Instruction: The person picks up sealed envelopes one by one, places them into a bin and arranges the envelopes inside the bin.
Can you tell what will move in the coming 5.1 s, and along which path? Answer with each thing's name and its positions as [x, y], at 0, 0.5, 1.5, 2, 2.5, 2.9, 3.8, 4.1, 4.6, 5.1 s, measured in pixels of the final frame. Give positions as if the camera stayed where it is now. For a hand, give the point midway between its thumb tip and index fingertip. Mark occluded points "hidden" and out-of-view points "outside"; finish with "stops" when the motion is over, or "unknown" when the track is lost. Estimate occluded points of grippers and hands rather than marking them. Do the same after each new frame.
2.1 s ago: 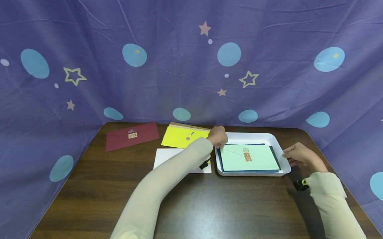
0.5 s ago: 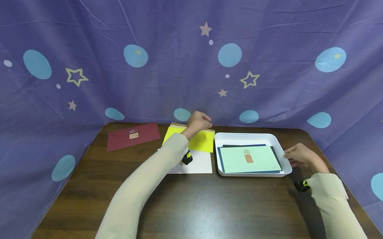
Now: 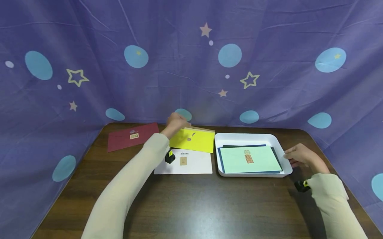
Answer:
left hand: [184, 125] [166, 128] [165, 137] stops

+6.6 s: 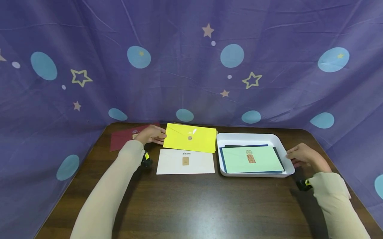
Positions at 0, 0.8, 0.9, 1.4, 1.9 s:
yellow envelope: [190, 138] [189, 131] [190, 130] [200, 129] [209, 135]
left hand: [162, 135] [160, 129] [161, 129] [169, 126] [178, 129]

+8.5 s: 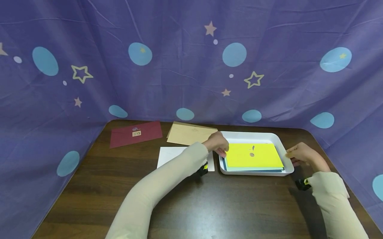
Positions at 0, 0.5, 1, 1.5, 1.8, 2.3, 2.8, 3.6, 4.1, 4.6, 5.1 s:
left hand: [220, 148] [219, 143] [207, 133] [189, 127] [179, 127] [169, 126] [167, 130] stops

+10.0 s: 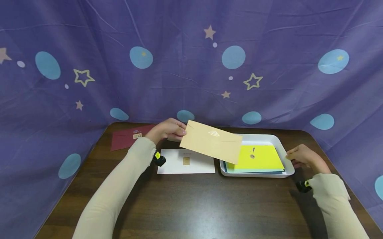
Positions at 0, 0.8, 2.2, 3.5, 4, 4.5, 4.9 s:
beige envelope: [211, 141] [218, 148] [231, 153] [244, 152] [246, 151] [249, 152] [251, 153]
left hand: [183, 133] [191, 138] [204, 144] [218, 148] [220, 146] stops

